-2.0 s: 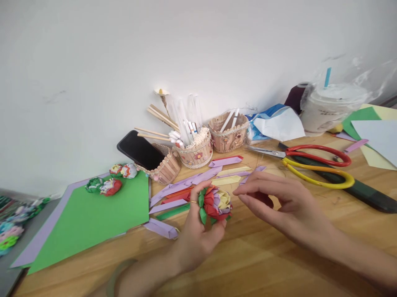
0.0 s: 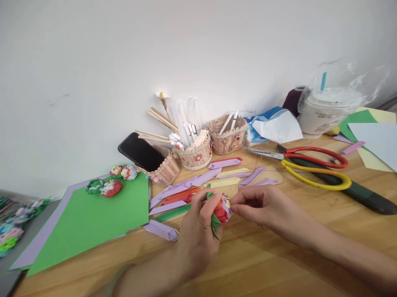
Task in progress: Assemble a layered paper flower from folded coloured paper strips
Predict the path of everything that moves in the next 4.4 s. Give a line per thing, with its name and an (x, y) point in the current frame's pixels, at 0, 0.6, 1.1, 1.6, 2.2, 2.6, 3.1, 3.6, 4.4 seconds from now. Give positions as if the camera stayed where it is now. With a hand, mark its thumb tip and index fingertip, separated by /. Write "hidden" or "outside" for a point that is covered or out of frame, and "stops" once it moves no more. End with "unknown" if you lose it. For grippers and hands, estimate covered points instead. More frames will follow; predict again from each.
left hand: (214, 216)/(221, 194) (214, 216)/(229, 200) (216, 219)/(224, 199) (212, 217)/(232, 206) (211, 215)/(224, 200) (213, 218)/(225, 201) (216, 220)/(218, 195) (216, 220)/(223, 199) (218, 218)/(220, 194)
right hand: (230, 207)/(230, 217) (234, 206)/(230, 217) (234, 212)/(236, 219) (239, 209)/(236, 218) (232, 210)/(233, 217) (231, 215)/(235, 219) (230, 210)/(229, 222) stops

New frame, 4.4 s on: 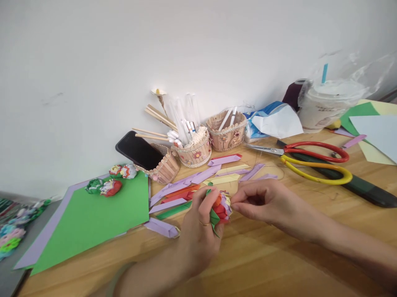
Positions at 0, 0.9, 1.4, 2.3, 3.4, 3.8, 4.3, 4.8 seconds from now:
layered paper flower with green leaves: (220, 208) (221, 208) (221, 210) (215, 203) (219, 199) (223, 212) (218, 205) (117, 222)
left hand: (218, 214)/(219, 191) (214, 213)/(220, 192) (221, 220)/(219, 191) (232, 224)/(215, 187) (215, 200)/(212, 175) (233, 233)/(220, 179) (225, 220)/(216, 181) (120, 218)/(129, 198)
right hand: (231, 207)/(233, 215) (230, 205)/(229, 215) (227, 215)/(235, 216) (228, 208)/(222, 202) (225, 196)/(230, 191) (226, 195)/(230, 200) (228, 183)/(230, 193) (224, 197)/(223, 197)

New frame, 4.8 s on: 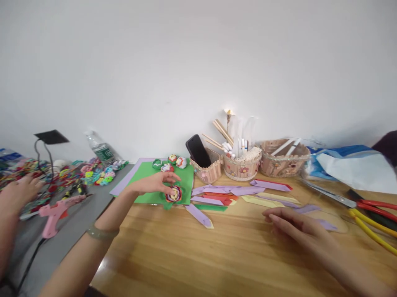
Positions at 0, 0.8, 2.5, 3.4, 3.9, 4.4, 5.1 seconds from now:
layered paper flower with green leaves: (173, 195) (161, 184) (139, 226) stops
folded red paper strip: (214, 196) (214, 196) (214, 196) (253, 210) (246, 213) (239, 216) (244, 219)
folded purple paper strip: (207, 200) (207, 200) (207, 200) (241, 209) (237, 216) hidden hidden
folded purple paper strip: (199, 216) (199, 216) (199, 216) (214, 224) (224, 230) (224, 231) (227, 238)
folded yellow paper strip: hidden hidden hidden hidden (226, 228) (227, 231) (237, 237)
folded green paper strip: (212, 207) (212, 207) (212, 207) (251, 219) (245, 224) (238, 225) (245, 230)
folded orange paper strip: (227, 201) (227, 201) (227, 201) (227, 201) (227, 201) (251, 188) (263, 206)
left hand: (176, 193)/(181, 182) (164, 190)/(165, 176) outside (240, 221)/(242, 187) (224, 205)/(233, 208) (221, 201)/(231, 201) (238, 218)/(243, 213)
right hand: (267, 217)/(262, 218) (262, 227)/(260, 234) (256, 221)/(257, 230) (282, 198)/(277, 192) (272, 198)/(262, 191) (266, 188)/(259, 188) (294, 181)/(289, 183)

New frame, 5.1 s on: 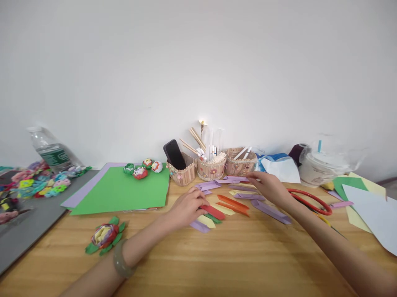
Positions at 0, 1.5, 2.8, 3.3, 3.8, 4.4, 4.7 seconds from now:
folded red paper strip: (213, 212) (212, 202) (217, 200) (214, 199) (213, 200) (211, 198) (209, 195)
folded yellow paper strip: (223, 210) (219, 189) (219, 194) (216, 195) (218, 193) (212, 192) (212, 191)
folded purple paper strip: (199, 226) (191, 221) stops
folded yellow paper strip: (207, 221) (197, 218) stops
folded green paper strip: (213, 219) (203, 220) stops
left hand: (208, 211)/(212, 207) (206, 205)/(209, 201) (224, 207)/(217, 192) (222, 204)/(220, 197) (217, 201)/(216, 194) (217, 203)/(213, 194) (213, 192)/(216, 199)
right hand: (247, 178)/(244, 180) (229, 190)/(228, 194) (216, 206)/(222, 211) (215, 205)/(222, 212) (219, 206)/(223, 210) (213, 206)/(216, 209) (212, 206)/(216, 208)

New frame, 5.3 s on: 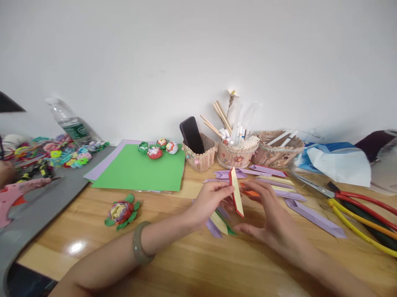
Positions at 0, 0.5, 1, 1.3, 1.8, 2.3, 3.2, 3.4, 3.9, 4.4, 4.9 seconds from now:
folded red paper strip: (233, 191) (241, 204) (240, 205) (237, 194) (217, 168) (221, 173) (233, 191) (234, 189) (233, 187) (232, 188) (222, 176)
folded yellow paper strip: (237, 191) (245, 205) (243, 205) (240, 195) (220, 168) (224, 172) (236, 187) (236, 187) (233, 185) (233, 186) (222, 175)
folded purple paper strip: (223, 212) hidden hidden hidden (214, 203) (236, 182) (238, 192) (239, 190) (237, 186) (236, 188) (226, 177)
left hand: (242, 187)/(243, 195) (253, 201)/(249, 210) (251, 202)/(255, 211) (248, 195)/(250, 194) (225, 169)/(224, 168) (229, 174)/(226, 171) (243, 193)/(229, 188) (244, 193)/(229, 191) (241, 190)/(233, 187) (242, 191)/(231, 189) (229, 179)/(223, 178)
right hand: (236, 220)/(240, 184) (236, 227)/(242, 179) (231, 228)/(242, 180) (232, 226)/(248, 176) (225, 212)/(221, 213) (241, 193)/(239, 201) (235, 203)/(234, 211) (237, 201)/(235, 208) (237, 199)/(231, 201) (237, 200)/(233, 204) (247, 195)/(240, 196)

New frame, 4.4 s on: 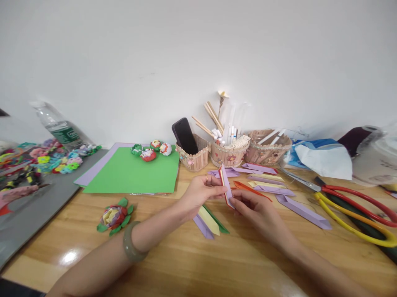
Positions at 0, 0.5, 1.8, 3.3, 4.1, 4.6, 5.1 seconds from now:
folded red paper strip: (224, 186) (214, 175) (220, 181) (222, 189) stops
folded yellow paper strip: (225, 185) (215, 174) (221, 179) (224, 188) stops
folded purple paper strip: (228, 186) (217, 176) (224, 182) (226, 188) stops
folded purple paper strip: hidden hidden (236, 201) (233, 210) stops
left hand: (233, 189)/(223, 188) (221, 178)/(215, 177) (232, 185)/(223, 185) (140, 179)/(130, 184) (139, 188)/(145, 178) (137, 188)/(145, 177) (132, 181)/(146, 173)
right hand: (229, 198)/(225, 203) (239, 193)/(232, 194) (226, 187)/(227, 192) (220, 193)/(226, 195) stops

